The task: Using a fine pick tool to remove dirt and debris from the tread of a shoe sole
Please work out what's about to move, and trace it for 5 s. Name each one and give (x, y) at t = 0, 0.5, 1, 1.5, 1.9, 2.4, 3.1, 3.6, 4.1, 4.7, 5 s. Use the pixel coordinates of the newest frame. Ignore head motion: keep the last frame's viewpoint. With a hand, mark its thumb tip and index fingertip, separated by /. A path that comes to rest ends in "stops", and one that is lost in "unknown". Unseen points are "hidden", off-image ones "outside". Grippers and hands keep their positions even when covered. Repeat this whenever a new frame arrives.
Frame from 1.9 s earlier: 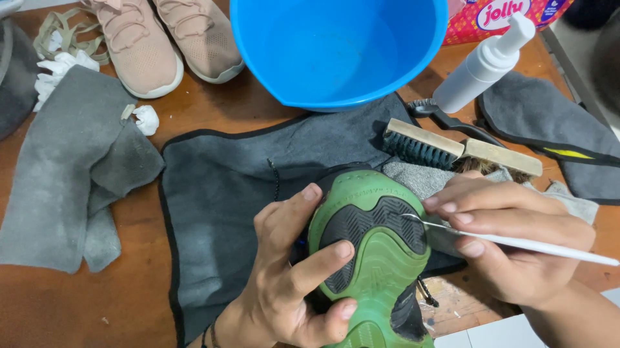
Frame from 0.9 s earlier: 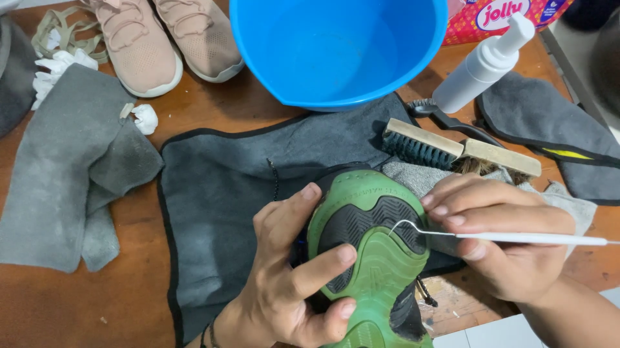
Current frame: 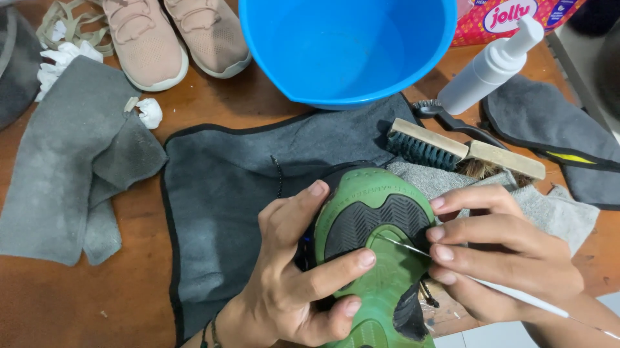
white-handled metal pick tool: (502, 289) (489, 288) (487, 292) (490, 306) (492, 278) (481, 278) (498, 285) (493, 294) (497, 272) (495, 280) (502, 274)
right hand: (437, 268)/(433, 250) (428, 266)/(425, 248) (423, 262)/(425, 251) (425, 302)/(413, 282) (439, 256)/(441, 236) (425, 253)/(428, 234) (450, 281)/(436, 250) (452, 288)/(435, 263) (455, 256)/(447, 229) (447, 265)/(439, 241) (468, 271)/(450, 237)

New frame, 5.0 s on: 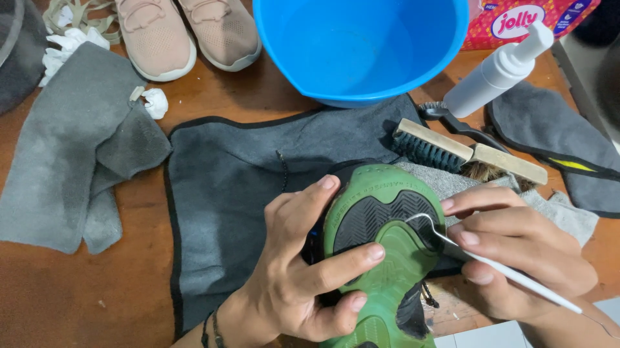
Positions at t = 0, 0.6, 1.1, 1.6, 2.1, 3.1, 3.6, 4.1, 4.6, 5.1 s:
white-handled metal pick tool: (511, 274) (525, 282) (546, 281) stops
right hand: (477, 270)/(459, 237) (482, 271)/(469, 245) (502, 263)/(487, 258) (504, 271)/(484, 267) (500, 265)/(481, 264) (497, 263)/(476, 267) (496, 261)/(477, 265) (499, 264)/(480, 268) stops

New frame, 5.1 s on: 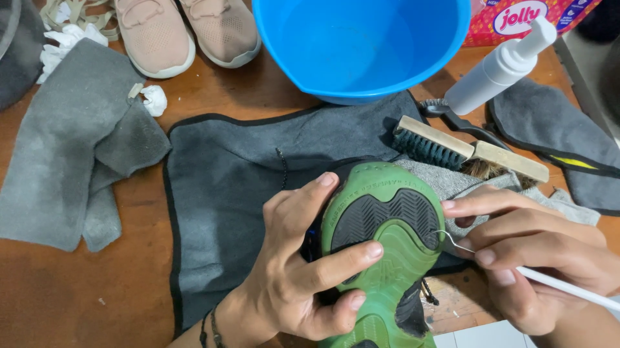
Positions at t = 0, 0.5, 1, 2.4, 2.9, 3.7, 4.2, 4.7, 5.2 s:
white-handled metal pick tool: (547, 280) (548, 281) (549, 281) (547, 283) (550, 279) (556, 259) (460, 311) (511, 314) (456, 323)
left hand: (355, 297)/(374, 250) (355, 297)/(375, 250) (355, 297)/(376, 250) (355, 298)/(374, 251) (355, 298)/(374, 250) (354, 299)/(377, 249) (353, 297)/(387, 256) (349, 296)/(387, 254) (351, 296)/(393, 261)
right hand: (501, 263)/(482, 262) (501, 262)/(481, 263) (500, 263)/(485, 265) (497, 261)/(479, 268) (501, 259)/(482, 264) (505, 251)/(493, 252) (429, 301)/(424, 306) (473, 307)/(476, 293) (415, 306)/(430, 303)

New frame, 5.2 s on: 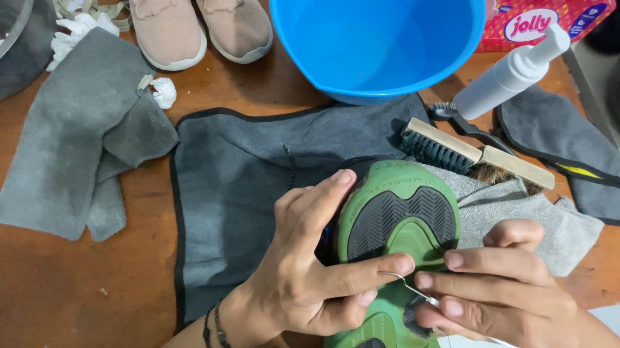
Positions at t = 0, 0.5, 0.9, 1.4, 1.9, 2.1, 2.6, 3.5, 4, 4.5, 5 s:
white-handled metal pick tool: (465, 324) (467, 329) (478, 334) (476, 327) (564, 287) (560, 244) (565, 258) (563, 262) (564, 263) (562, 271) (558, 270)
left hand: (364, 293)/(407, 259) (363, 293)/(403, 255) (362, 295)/(401, 254) (366, 291)/(401, 255) (366, 288)/(375, 237) (363, 290)/(370, 249) (359, 281)/(364, 233) stops
right hand: (423, 306)/(439, 304) (437, 292)/(438, 295) (448, 302)/(452, 314) (440, 306)/(444, 293) (506, 274)/(538, 267) (520, 244)/(534, 240) (504, 249)/(542, 254) (502, 249)/(538, 257) (503, 247)/(539, 258) (502, 257)/(538, 263) (502, 257)/(549, 260)

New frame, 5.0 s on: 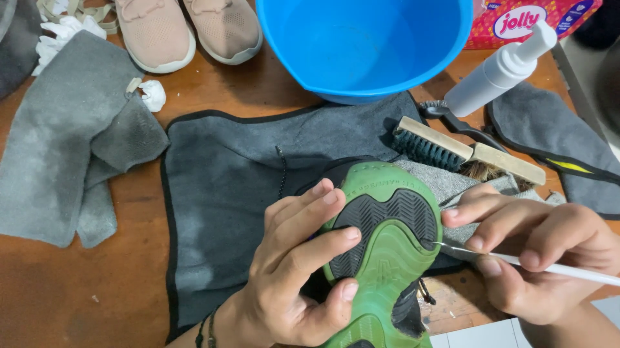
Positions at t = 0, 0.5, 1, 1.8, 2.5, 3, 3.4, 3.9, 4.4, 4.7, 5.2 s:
right hand: (490, 255)/(536, 257) (487, 253)/(534, 252) (493, 250)/(542, 245) (488, 252)/(533, 248) (489, 252)/(527, 247) (487, 252)/(525, 250) (488, 251)/(526, 248) (491, 253)/(527, 247) (488, 254)/(523, 259) (488, 255)/(519, 259) (492, 249)/(520, 253)

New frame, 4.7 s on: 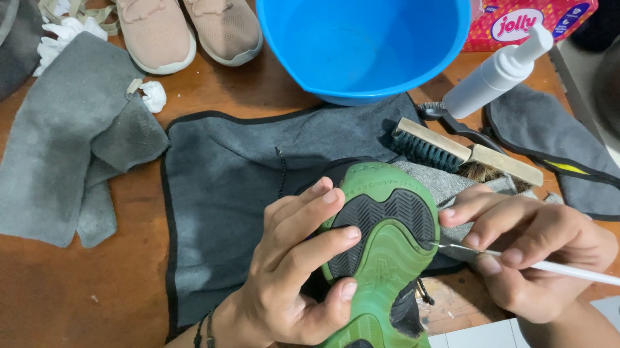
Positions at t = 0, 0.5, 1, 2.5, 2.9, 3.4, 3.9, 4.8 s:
white-handled metal pick tool: (541, 265) (546, 261) (548, 264) (552, 259) (560, 257) (552, 251) (558, 254) (552, 254)
right hand: (486, 254)/(516, 258) (489, 249)/(516, 252) (495, 252)/(521, 255) (498, 248)/(525, 254) (501, 245)/(535, 254) (494, 244)/(528, 248) (498, 245)/(531, 251) (495, 246)/(526, 249)

